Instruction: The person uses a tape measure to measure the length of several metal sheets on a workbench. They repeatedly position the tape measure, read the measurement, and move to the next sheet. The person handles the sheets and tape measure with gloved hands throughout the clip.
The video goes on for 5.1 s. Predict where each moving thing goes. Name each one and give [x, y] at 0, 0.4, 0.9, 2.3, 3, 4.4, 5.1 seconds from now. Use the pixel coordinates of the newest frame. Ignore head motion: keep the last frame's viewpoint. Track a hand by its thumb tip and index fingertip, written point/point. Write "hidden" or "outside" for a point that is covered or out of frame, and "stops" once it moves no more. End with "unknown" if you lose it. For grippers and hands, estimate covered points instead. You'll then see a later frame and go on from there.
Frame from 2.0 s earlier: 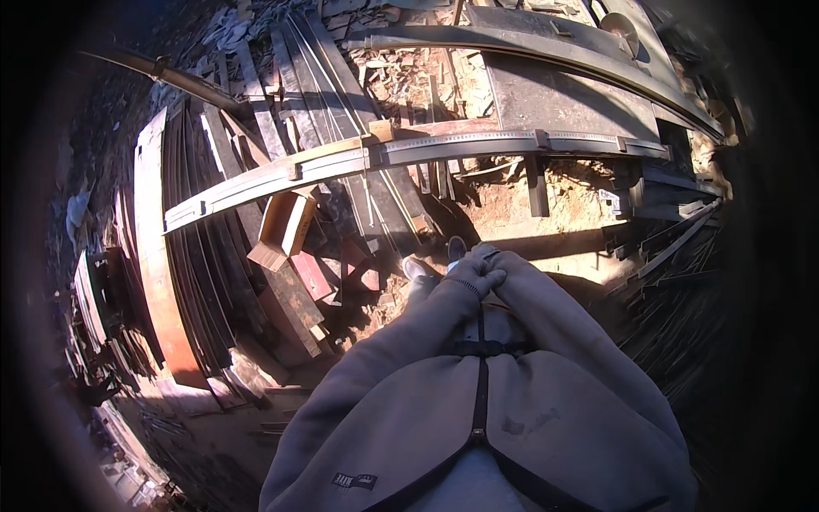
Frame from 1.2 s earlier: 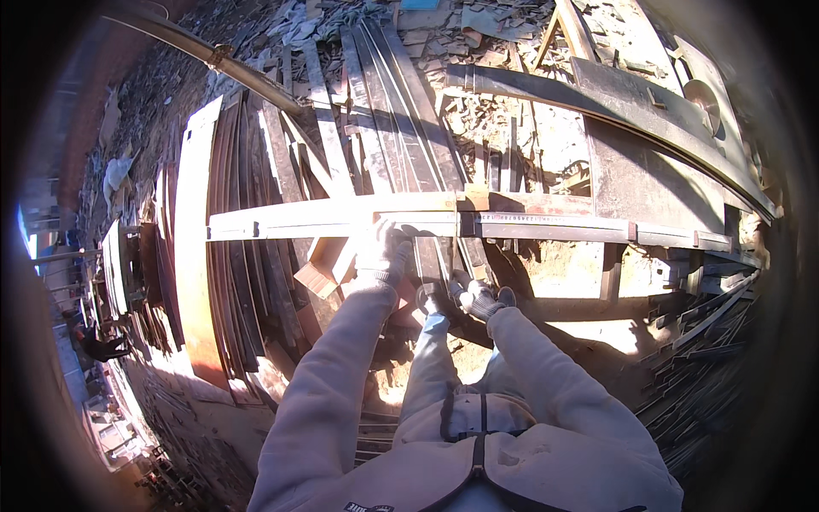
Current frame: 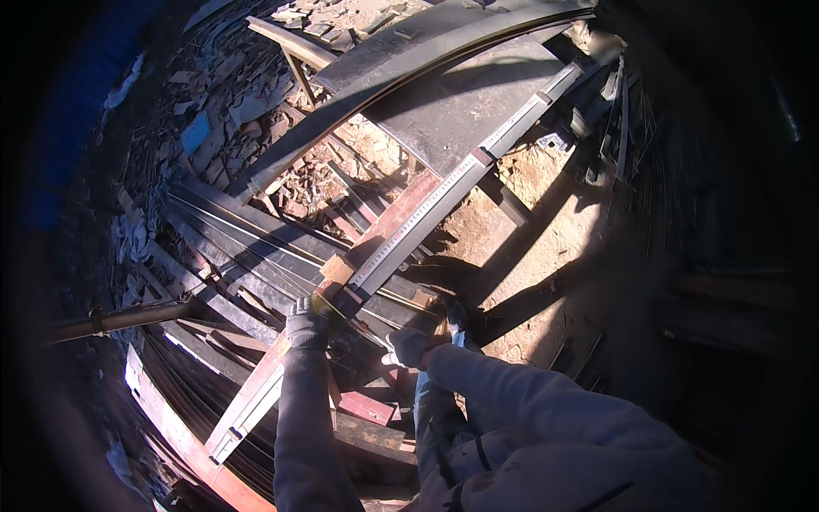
wooden batten: [303, 307] [314, 304] [310, 307] [353, 237] [408, 198] [395, 206] [391, 219]
metal F-clamp: [353, 321] [340, 325] [341, 326] [573, 172] [569, 119] [502, 128] [495, 154]
left hand: [327, 310]/[312, 297] [335, 304]/[322, 297] [343, 302]/[323, 291] [373, 247]/[344, 251] [446, 186]/[435, 174] [436, 187]/[426, 182] [434, 194]/[418, 184]
right hand: [384, 362]/[393, 348] [387, 345]/[393, 337] [385, 341]/[392, 332] [576, 260]/[573, 259] [575, 210]/[567, 206] [480, 211]/[476, 212] [488, 255]/[486, 227]

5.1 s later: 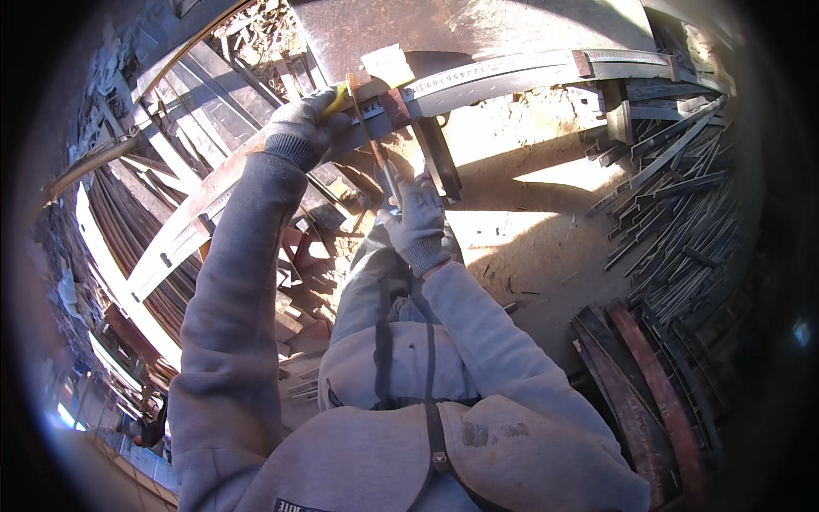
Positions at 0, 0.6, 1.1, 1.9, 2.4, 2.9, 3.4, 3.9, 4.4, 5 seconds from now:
wooden batten: [275, 138] [269, 138] [273, 131] [273, 136] [269, 135] [266, 137] [265, 139] [265, 139] [258, 138] [266, 134]
left hand: [341, 118]/[333, 95] [337, 123]/[337, 95] [342, 118]/[340, 90] [369, 148]/[342, 93] [373, 138]/[339, 90] [347, 111]/[339, 92] [353, 111]/[339, 86] stops
right hand: [387, 210]/[400, 178] [400, 201]/[393, 194] [406, 200]/[396, 199] [382, 186]/[392, 208] [418, 183]/[393, 190] [404, 203]/[401, 199] [420, 197]/[400, 199] [401, 197]/[400, 194] [418, 190]/[396, 201] [384, 218]/[415, 176]

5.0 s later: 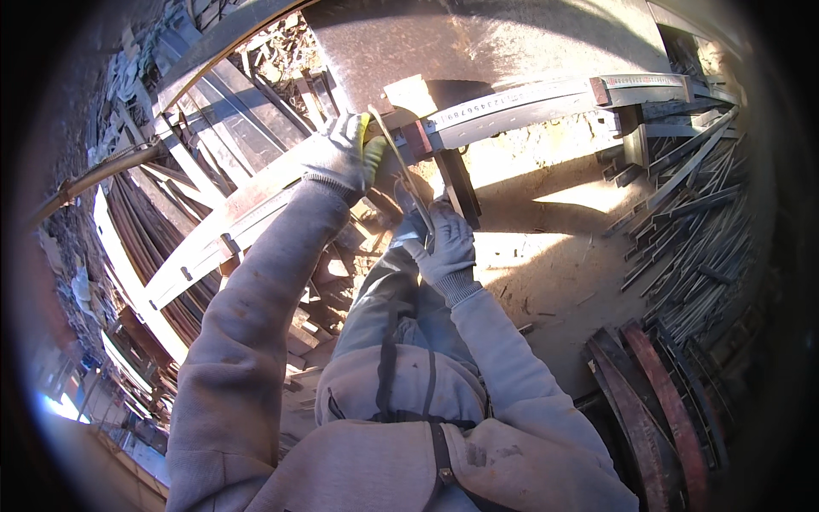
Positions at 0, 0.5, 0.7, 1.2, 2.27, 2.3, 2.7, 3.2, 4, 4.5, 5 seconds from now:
wooden batten: [292, 164] [286, 169] [285, 168] [278, 174] [271, 183] [272, 181] [277, 170] [299, 165] stops
metal F-clamp: [399, 160] [401, 162] [402, 162] [406, 165] [410, 163] [411, 163] [410, 180] stops
bundle of long dark plywood strips: [243, 28] [243, 28] [243, 28] [243, 28] [243, 28] [243, 28] [243, 28] [243, 28] [243, 28] [243, 28] outside
left hand: [377, 139]/[365, 114] [383, 143]/[368, 118] [380, 142]/[367, 119] [382, 148]/[369, 126] [388, 144]/[375, 123] [388, 144]/[374, 124] [357, 127]/[345, 110] [376, 238]/[362, 221] [498, 150]/[486, 132] [448, 179]/[428, 171] [495, 182]/[468, 181]
right hand: [405, 244]/[437, 203] [407, 227]/[425, 194] [400, 213]/[414, 183] [435, 207]/[423, 212] [435, 198]/[416, 207] [436, 197]/[416, 206] [412, 279]/[402, 287] [690, 479]/[689, 480] unknown

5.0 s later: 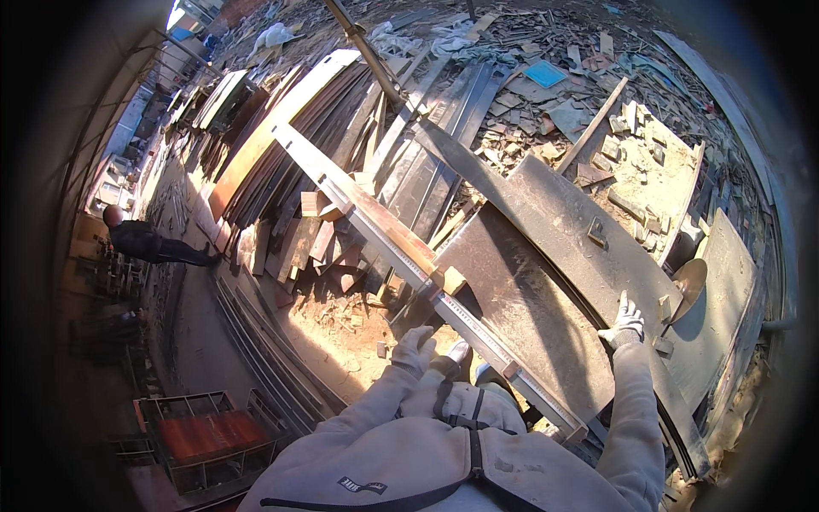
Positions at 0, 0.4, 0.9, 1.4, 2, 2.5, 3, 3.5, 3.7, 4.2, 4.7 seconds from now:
bundle of long dark plywood strips: [582, 282] [562, 275] [507, 273] [509, 288] [409, 320] [318, 329] [304, 361] [316, 363] [325, 368] [318, 386] [301, 368]
left hand: [433, 342]/[428, 329] [463, 343]/[456, 326] [515, 290]/[524, 292] [502, 327]/[509, 319] [361, 413]/[365, 396] [268, 414]/[266, 389] [189, 388]/[204, 365] [187, 392]/[200, 360] [201, 380]/[219, 349] [203, 382]/[227, 351] [189, 346]/[205, 321]
right hand: [599, 335]/[630, 291] [591, 344]/[613, 306] [553, 440]/[561, 401] [487, 451]/[509, 425] [400, 462]/[420, 434] [360, 465]/[373, 435] [405, 480]/[417, 450] [436, 476]/[450, 456] [375, 454]/[402, 439] [338, 422]/[346, 416] [316, 419]/[329, 408]

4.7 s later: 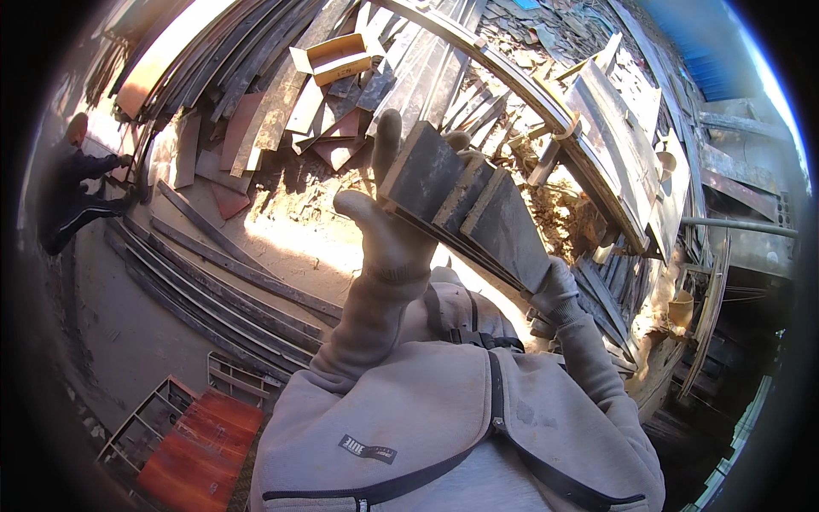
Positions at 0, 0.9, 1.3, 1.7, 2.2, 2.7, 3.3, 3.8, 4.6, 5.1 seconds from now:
bundle of long dark plywood strips: [480, 218] [457, 230] [467, 235] [446, 241] [475, 279] [617, 161] [611, 294] [592, 225] [606, 183] [622, 188]
left hand: [319, 208]/[391, 122] [426, 232]/[404, 144] [425, 260]/[380, 143] [481, 250]/[395, 217] [385, 222]/[339, 209] [636, 249]/[611, 149] [586, 286]/[603, 271] [612, 260]/[623, 250] [598, 169]/[605, 167] [594, 176]/[612, 165]
right hand: [519, 281]/[520, 262] [498, 291]/[500, 266] [507, 291]/[508, 271] [496, 293]/[500, 272] [507, 269]/[506, 280] [641, 152]/[595, 162] [648, 316]/[648, 305] [662, 293]/[654, 284] [672, 294]/[666, 296] [658, 254]/[650, 254]

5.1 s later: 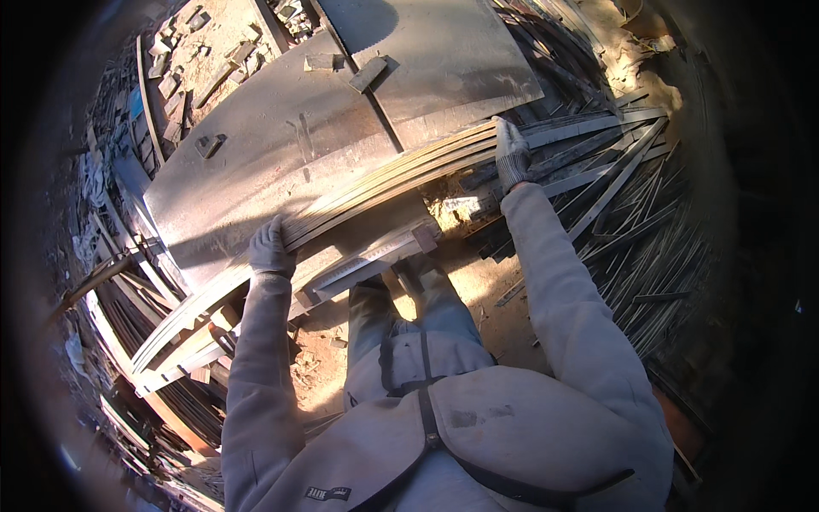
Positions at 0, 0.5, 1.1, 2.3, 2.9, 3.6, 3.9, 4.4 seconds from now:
bundle of long dark plywood strips: [314, 220] [276, 235] [280, 228] [267, 259] [265, 261] [288, 227] [286, 226] [265, 245]
small plywood offcut: [324, 63] [324, 63] [324, 63] [253, 128] hidden hidden hidden hidden
left hand: [296, 248]/[279, 216] [302, 243]/[284, 213] [304, 235]/[286, 203] [318, 233]/[306, 217] [322, 237]/[306, 215] [307, 233]/[293, 205] stops
right hand: [500, 119]/[494, 121] [394, 152]/[403, 136] [385, 149]/[396, 137] [270, 126]/[253, 118] [181, 36]/outside [413, 139]/[408, 128] [393, 143]/[391, 126] [350, 203]/[336, 157]

